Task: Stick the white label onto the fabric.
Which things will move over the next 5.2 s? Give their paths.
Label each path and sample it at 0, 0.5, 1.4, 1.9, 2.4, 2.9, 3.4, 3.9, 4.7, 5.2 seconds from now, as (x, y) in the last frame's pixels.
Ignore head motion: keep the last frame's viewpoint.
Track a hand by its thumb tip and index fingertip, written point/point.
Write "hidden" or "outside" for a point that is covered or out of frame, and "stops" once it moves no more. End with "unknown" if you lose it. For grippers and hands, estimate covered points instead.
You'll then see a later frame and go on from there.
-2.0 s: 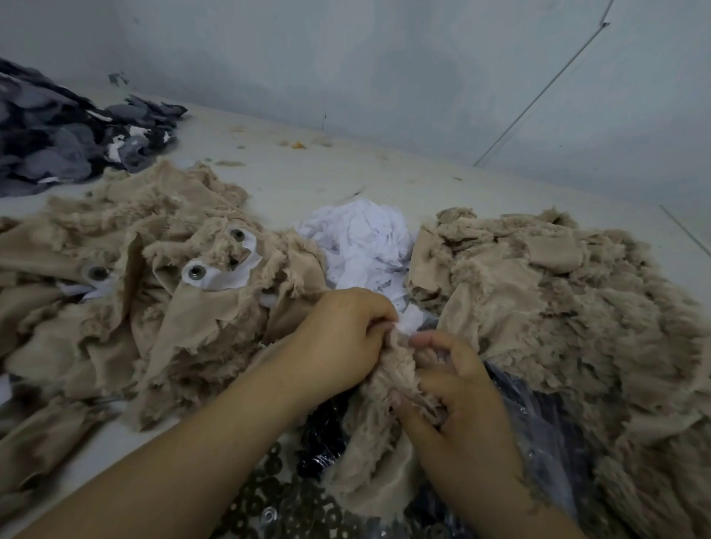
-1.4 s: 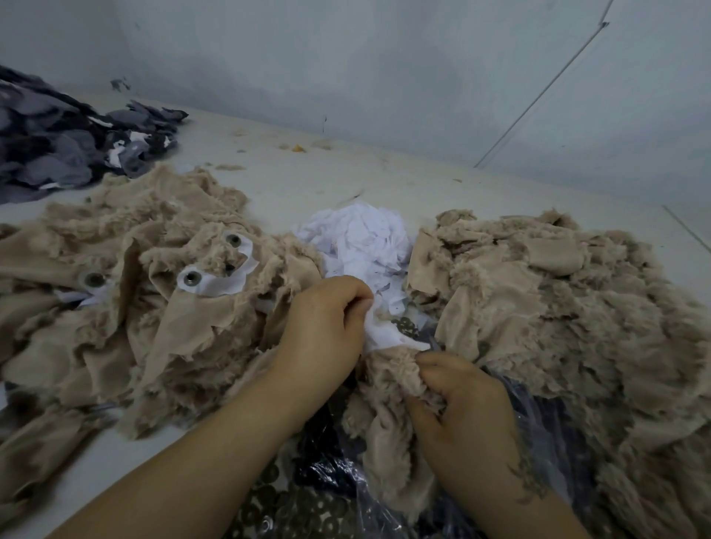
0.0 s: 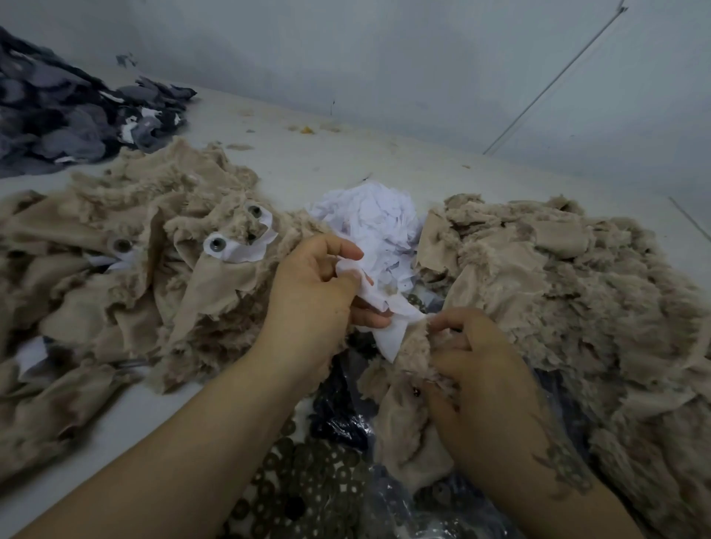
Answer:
beige furry fabric piece: (409, 413) (399, 436) (407, 428) (410, 420) (411, 410) (410, 401) (403, 405) (399, 428) (400, 433) (402, 442)
white curved label: (383, 306) (390, 321) (391, 337) (390, 344) (392, 332) (391, 318) (387, 314) (408, 304) (398, 367) (411, 370)
left hand: (351, 270)/(358, 260) (398, 339)/(394, 292) (406, 345)/(402, 320) (387, 368)/(386, 359) (353, 335)/(363, 346) (343, 303)/(365, 292) (410, 314)/(396, 342) (393, 292)/(400, 288) (406, 330)/(390, 353) (402, 332)/(412, 336)
right hand: (414, 365)/(415, 379) (399, 389)/(394, 397) (416, 382)/(403, 340) (432, 373)/(425, 334) (447, 364)/(435, 334) (442, 362)/(430, 337) (427, 371)/(418, 344) (414, 404)/(410, 416) (422, 371)/(406, 373) (411, 367)/(400, 376)

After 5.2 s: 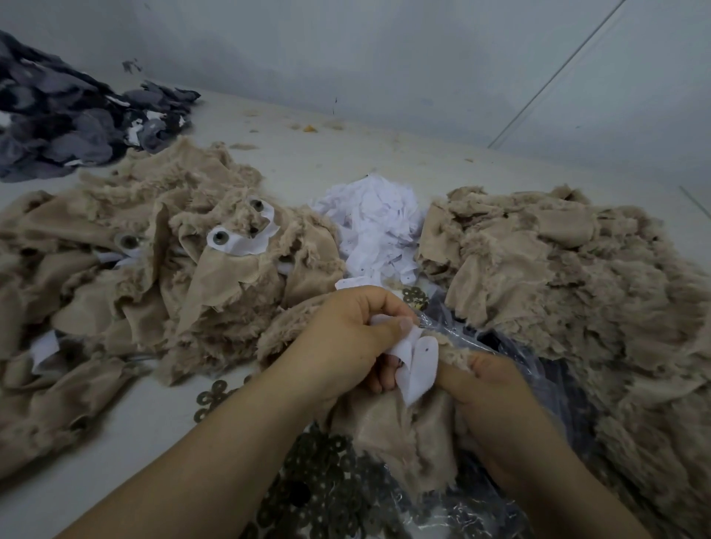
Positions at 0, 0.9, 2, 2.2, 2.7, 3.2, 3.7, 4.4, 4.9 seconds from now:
beige furry fabric piece: (405, 428) (405, 423) (413, 432) (412, 436) (426, 407) (397, 441) (400, 425) (403, 415) (400, 422)
white curved label: (413, 358) (403, 349) (425, 341) (428, 336) (409, 348) (413, 365) (400, 361) (406, 348) (427, 336)
left hand: (404, 320)/(414, 324) (408, 336)/(417, 317) (442, 346)/(439, 335) (435, 332)/(433, 319) (409, 478)/(419, 489) (421, 352)/(421, 354) (366, 341)/(403, 341) (390, 335)/(390, 350) (397, 334)/(395, 266)
right hand: (413, 354)/(403, 364) (417, 354)/(415, 370) (415, 361)/(400, 344) (412, 364)/(402, 352) (415, 368)/(408, 371) (405, 365)/(403, 378) (413, 362)/(414, 354) (416, 358)/(412, 345) (418, 363)/(413, 376)

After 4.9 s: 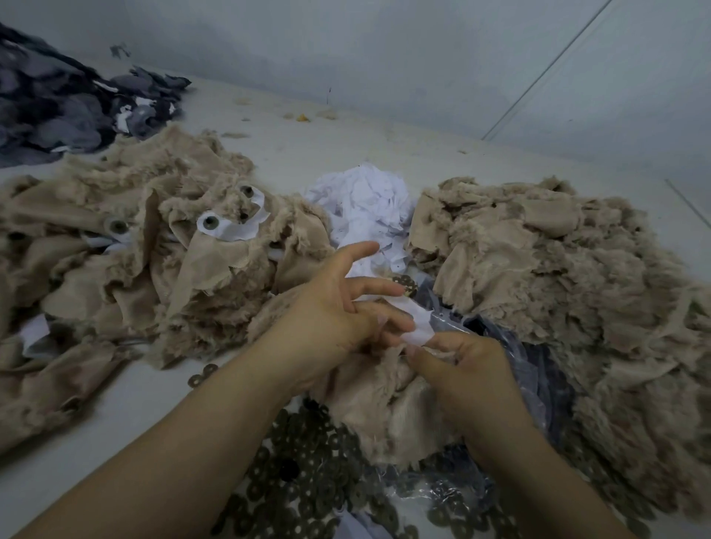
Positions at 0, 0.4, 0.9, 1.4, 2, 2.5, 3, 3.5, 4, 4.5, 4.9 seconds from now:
beige furry fabric piece: (387, 402) (390, 411) (388, 411) (389, 411) (393, 412) (393, 412) (395, 408) (399, 409) (404, 408) (404, 409) (374, 389)
white curved label: (413, 320) (412, 319) (431, 329) (427, 320) (430, 320) (429, 321) (429, 322) (434, 321) (434, 322) (435, 324) (416, 335)
left hand: (384, 318)/(383, 251) (413, 336)/(408, 330) (425, 333)/(429, 329) (404, 348)/(388, 347) (404, 348)/(407, 354) (406, 353)/(405, 359) (402, 345)/(397, 355) (403, 347)/(402, 349) (395, 337)/(393, 350) (394, 342)/(392, 352) (317, 431)/(296, 421)
right hand: (405, 346)/(399, 358) (403, 345)/(400, 361) (401, 341)/(398, 326) (397, 343)/(400, 329) (399, 342)/(400, 332) (401, 340)/(404, 331) (411, 346)/(399, 336) (414, 334)/(410, 326) (415, 337)/(413, 321) (410, 346)/(408, 329) (400, 346)/(444, 290)

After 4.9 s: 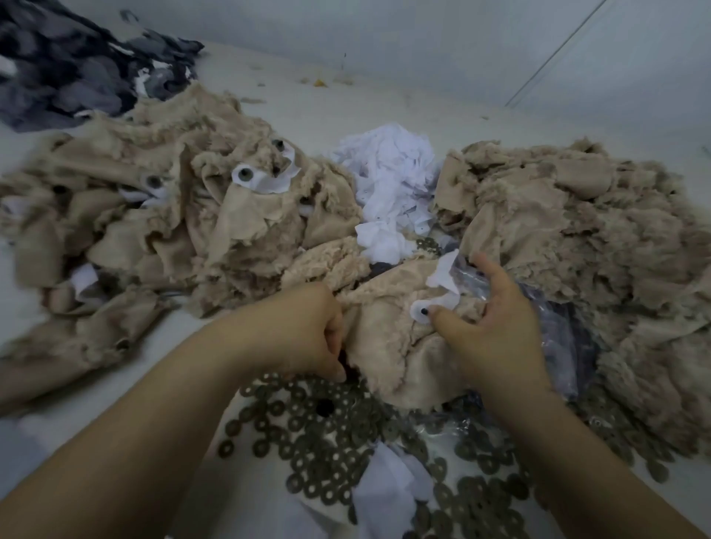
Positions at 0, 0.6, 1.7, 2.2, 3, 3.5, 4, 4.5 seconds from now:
beige furry fabric piece: (402, 339) (399, 341) (413, 359) (408, 361) (409, 363) (415, 373) (411, 368) (408, 389)
white curved label: (444, 289) (443, 297) (430, 299) (425, 309) (430, 312) (448, 313) (448, 325) (420, 349)
left hand: (349, 374)/(330, 364) (346, 364)/(337, 371) (409, 328)/(417, 325) (406, 328)/(407, 332) (406, 332)/(408, 333) (418, 351)/(420, 338) (383, 311)/(386, 289) (401, 311)/(406, 305)
right hand: (429, 298)/(473, 246) (426, 311)/(464, 264) (415, 317)/(443, 267) (410, 321)/(425, 276) (416, 322)/(423, 271) (440, 303)/(432, 279) (442, 307)/(436, 282) (418, 313)/(411, 316)

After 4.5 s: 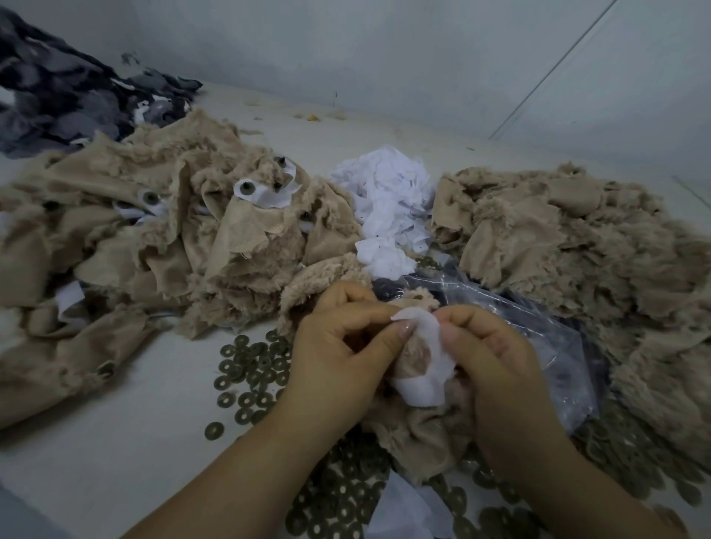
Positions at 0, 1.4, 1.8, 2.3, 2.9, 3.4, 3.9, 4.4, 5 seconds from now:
beige furry fabric piece: (422, 406) (441, 369) (429, 377) (425, 371) (424, 386) (421, 383) (419, 387) (417, 380) (332, 321)
white curved label: (433, 361) (438, 375) (418, 351) (411, 360) (409, 379) (408, 369) (403, 371) (399, 348) (317, 286)
left hand: (411, 322)/(415, 316) (438, 346)/(430, 364) (415, 325)/(407, 350) (413, 333)/(398, 350) (389, 314)/(399, 333) (395, 314)/(398, 325) (410, 328)/(415, 328) (404, 310)/(399, 334) (310, 249)/(313, 286)
right hand: (429, 322)/(422, 327) (436, 317)/(398, 321) (429, 320)/(396, 329) (430, 316)/(397, 311) (423, 328)/(391, 321) (420, 327)/(383, 322) (417, 325)/(383, 321) (424, 320)/(389, 313) (328, 445)/(325, 422)

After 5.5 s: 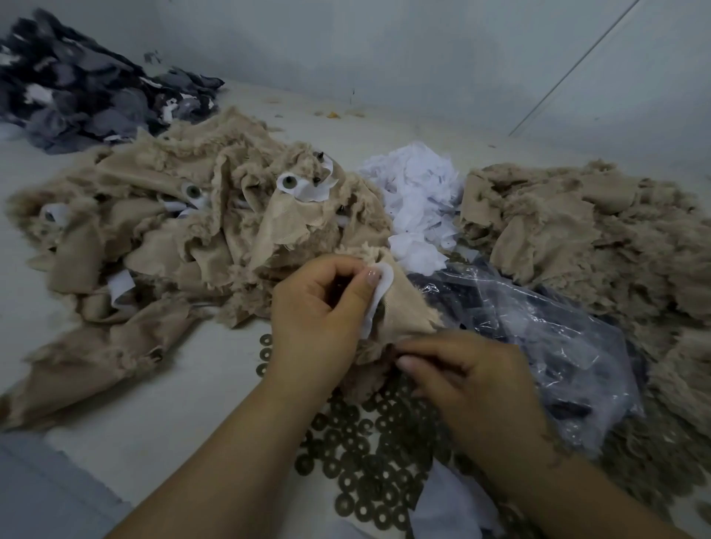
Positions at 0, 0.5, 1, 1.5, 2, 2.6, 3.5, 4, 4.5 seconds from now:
beige furry fabric piece: (391, 317) (447, 319) (460, 324) (457, 325) (464, 331) (470, 329) (425, 333) (422, 333) (443, 331)
white curved label: (378, 295) (420, 324) (430, 335) (426, 333) (430, 355) (431, 363) (410, 364) (410, 368) (417, 372)
black plastic toy eye: (392, 355) hidden hidden hidden hidden (441, 335) (438, 327) (433, 331) (423, 342)
left hand: (374, 265)/(379, 282) (429, 287)/(426, 313) (437, 301)/(433, 321) (431, 306)/(430, 326) (430, 312)/(438, 327) (426, 319)/(429, 319) (355, 347)/(350, 358) (345, 360)/(360, 357) (380, 304)/(392, 303)
right hand: (400, 355)/(386, 348) (445, 316)/(429, 312) (441, 324)/(449, 313) (464, 332)/(442, 310) (454, 331)/(445, 318) (445, 328)/(451, 315) (440, 322)/(462, 280) (434, 324)/(454, 289) (427, 333)/(444, 289)

